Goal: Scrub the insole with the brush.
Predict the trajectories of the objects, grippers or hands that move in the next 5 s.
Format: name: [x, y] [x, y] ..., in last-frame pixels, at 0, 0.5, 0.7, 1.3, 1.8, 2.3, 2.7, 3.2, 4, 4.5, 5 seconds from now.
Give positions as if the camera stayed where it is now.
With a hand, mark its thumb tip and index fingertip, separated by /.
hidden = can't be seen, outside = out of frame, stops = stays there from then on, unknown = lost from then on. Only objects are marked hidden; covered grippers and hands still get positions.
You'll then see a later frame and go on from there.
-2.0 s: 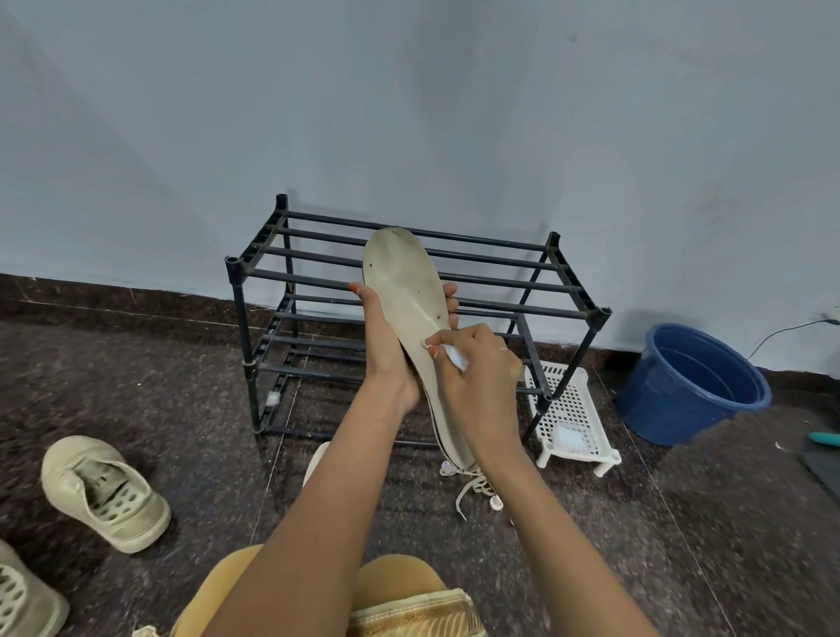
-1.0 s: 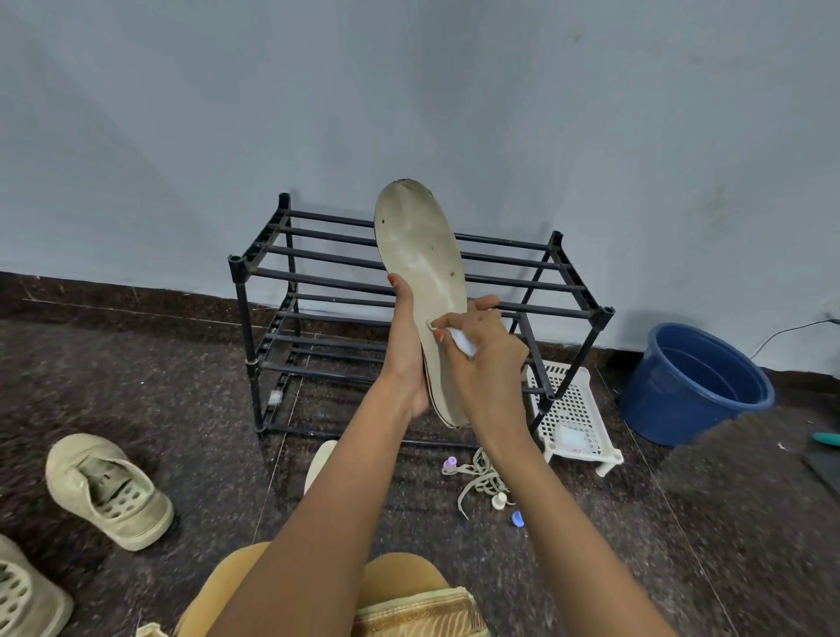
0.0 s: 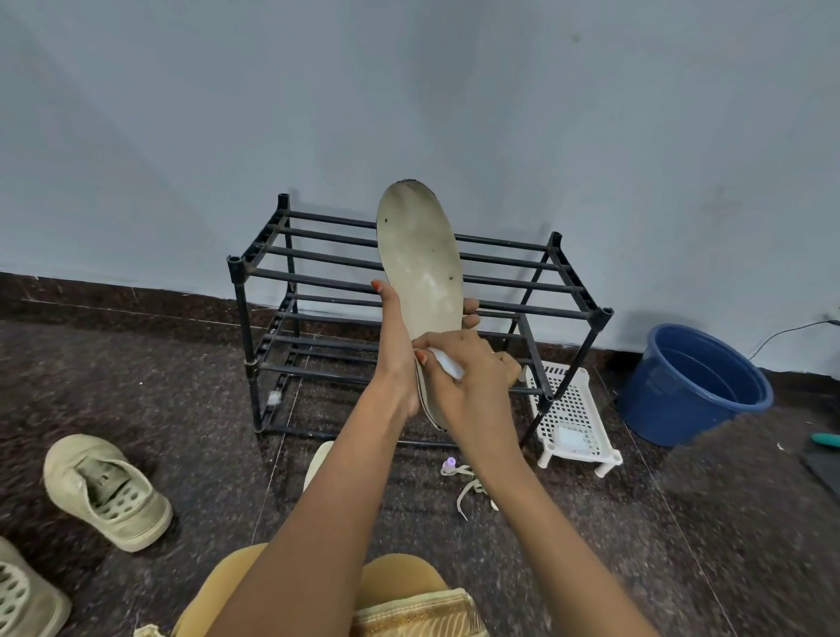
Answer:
beige insole: [428, 294] [428, 290] [419, 290] [429, 288] [418, 286] [424, 292] [418, 288] [416, 288] [412, 290] [420, 291] [408, 288]
small white scrubber: [448, 363] [449, 342] [443, 360] [459, 336] [449, 373] [459, 345] [459, 361] [464, 357] [470, 360] [469, 351] [444, 382]
left hand: [381, 275]/[474, 307] [384, 277]/[473, 303] [375, 274]/[466, 299] [395, 274]/[473, 297] [382, 268]/[469, 298] [383, 275]/[482, 297] [379, 273]/[473, 294] [377, 276]/[470, 291] [371, 277]/[464, 290] [381, 271]/[478, 302] [369, 269]/[460, 288]
right hand: [420, 351]/[405, 341] [426, 331]/[413, 322] [414, 349]/[401, 340] [433, 325]/[427, 319] [419, 363]/[408, 354] [442, 333]/[435, 322] [440, 350]/[432, 340] [444, 346]/[436, 336] [447, 353]/[438, 343] [447, 339]/[439, 328] [416, 372]/[404, 362]

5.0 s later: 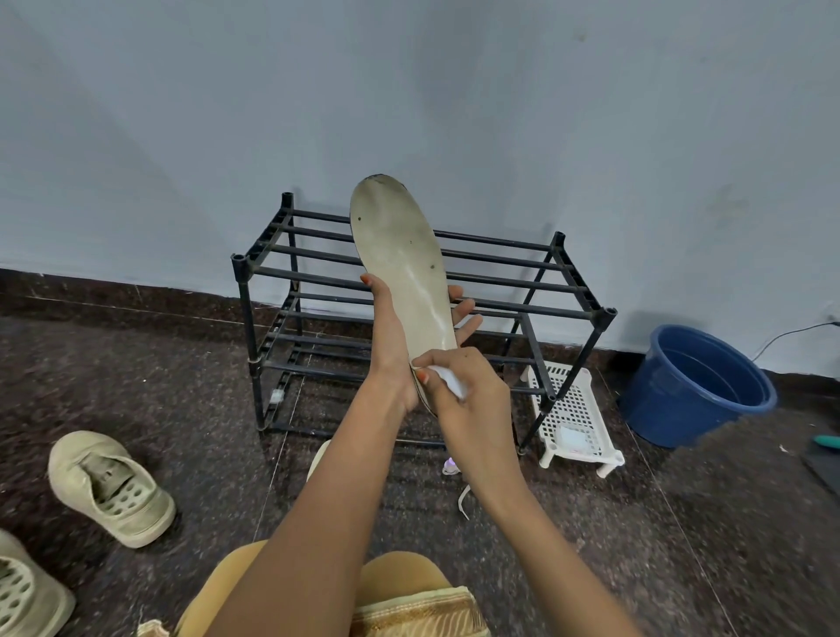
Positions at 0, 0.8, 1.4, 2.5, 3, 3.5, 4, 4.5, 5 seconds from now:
beige insole: [412, 286] [411, 287] [415, 286] [424, 271] [412, 268] [427, 274] [420, 269] [407, 265] [413, 258]
small white scrubber: [448, 381] [452, 390] [449, 364] [455, 365] [456, 370] [476, 344] [480, 355] [480, 370] [484, 365]
left hand: [373, 267]/[464, 288] [369, 268]/[461, 288] [370, 271]/[467, 296] [396, 271]/[482, 302] [385, 272]/[468, 293] [400, 273]/[483, 306] [391, 268]/[474, 301] [374, 269]/[459, 286] [378, 266]/[465, 284]
right hand: [419, 370]/[408, 360] [421, 381]/[409, 364] [423, 355]/[412, 346] [428, 356]/[419, 347] [434, 359]/[424, 347] [456, 334]/[449, 326] [460, 349]/[452, 338] [458, 362]/[445, 350] [462, 359]/[452, 347]

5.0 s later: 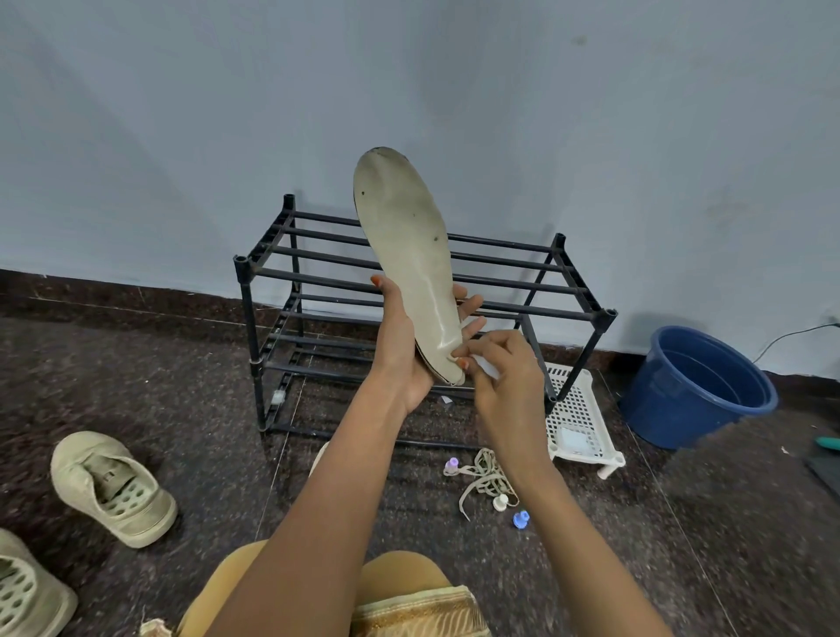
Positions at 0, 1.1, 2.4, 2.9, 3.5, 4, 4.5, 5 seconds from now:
beige insole: [415, 260] [407, 258] [435, 269] [439, 272] [424, 272] [408, 265] [426, 273] [417, 270]
small white scrubber: [484, 366] [459, 387] [455, 363] [461, 343] [464, 398] [468, 394] [477, 352] [473, 388]
left hand: [379, 268]/[466, 285] [375, 269]/[459, 279] [408, 275]/[484, 310] [414, 275]/[483, 300] [399, 271]/[473, 292] [384, 272]/[457, 283] [396, 272]/[481, 304] [391, 274]/[462, 288]
right hand: [463, 360]/[453, 349] [434, 382]/[416, 373] [432, 352]/[423, 343] [436, 334]/[427, 329] [446, 393]/[431, 389] [446, 391]/[431, 381] [459, 344]/[450, 336] [455, 385]/[442, 374]

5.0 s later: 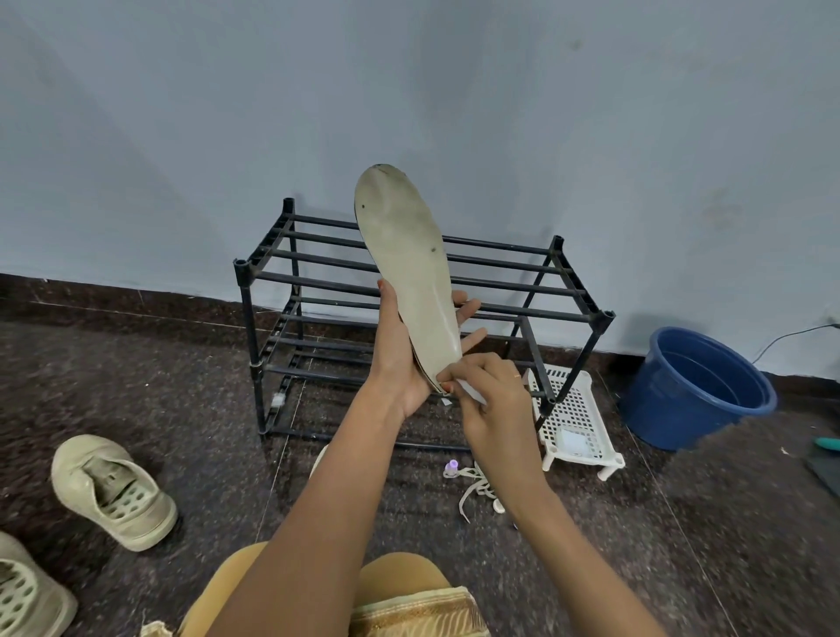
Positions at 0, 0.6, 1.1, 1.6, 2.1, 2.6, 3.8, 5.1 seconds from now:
beige insole: [415, 273] [438, 281] [447, 287] [417, 275] [428, 281] [433, 284] [448, 301] [403, 502]
small white scrubber: [471, 390] [468, 360] [472, 355] [478, 385] [457, 375] [461, 356] [500, 361] [429, 530]
left hand: [389, 277]/[460, 290] [405, 281]/[484, 315] [415, 285]/[482, 313] [393, 282]/[464, 292] [399, 286]/[472, 307] [403, 286]/[475, 312] [424, 303]/[489, 318] [393, 511]/[388, 510]
right hand: [454, 387]/[440, 376] [447, 354]/[437, 347] [455, 352]/[446, 346] [460, 381]/[448, 372] [433, 369]/[419, 363] [435, 351]/[423, 346] [476, 346]/[472, 341] [410, 528]/[412, 523]

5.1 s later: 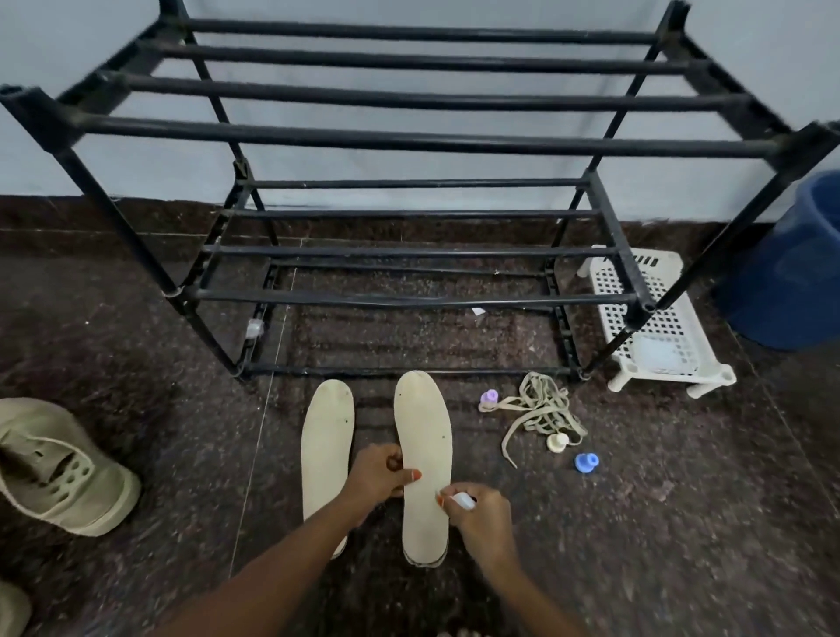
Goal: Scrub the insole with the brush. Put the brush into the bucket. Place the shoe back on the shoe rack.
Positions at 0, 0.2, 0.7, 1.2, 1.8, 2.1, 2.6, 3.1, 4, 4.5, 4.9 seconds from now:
small white scrubber: [463, 500] [456, 506] [454, 504] [520, 405] outside outside outside outside outside hidden hidden
left hand: [415, 470]/[408, 466] [411, 479]/[404, 474] [406, 473]/[392, 455] [475, 373]/[470, 350] outside outside outside outside outside outside outside
right hand: [438, 495]/[440, 496] [434, 501]/[433, 502] [432, 497]/[429, 501] [507, 406]/[504, 404] outside outside outside outside outside outside outside

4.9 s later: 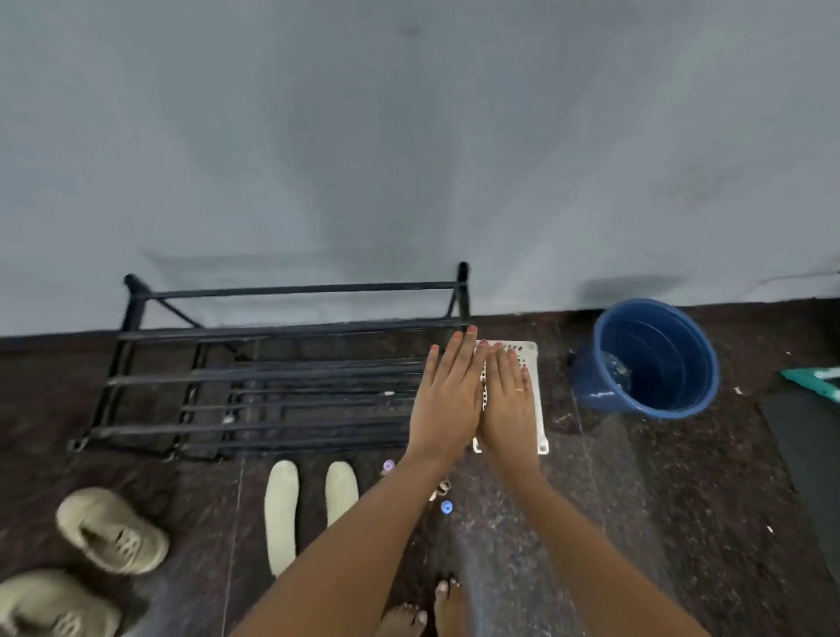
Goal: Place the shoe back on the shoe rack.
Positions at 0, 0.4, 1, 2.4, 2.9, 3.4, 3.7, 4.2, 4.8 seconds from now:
beige perforated shoe: [112, 531] [112, 531] [112, 531] hidden hidden [17, 569] outside outside [186, 364]
beige perforated shoe: [52, 609] [52, 609] [52, 609] [48, 616] [35, 616] outside outside [36, 416] [278, 354]
left hand: [475, 388]/[473, 362] [248, 416]/[235, 389] outside unknown
right hand: [479, 389]/[489, 360] [280, 404]/[314, 366] [2, 552]/[72, 499] outside outside outside outside [44, 587]/[4, 568] [270, 500]/[254, 473]

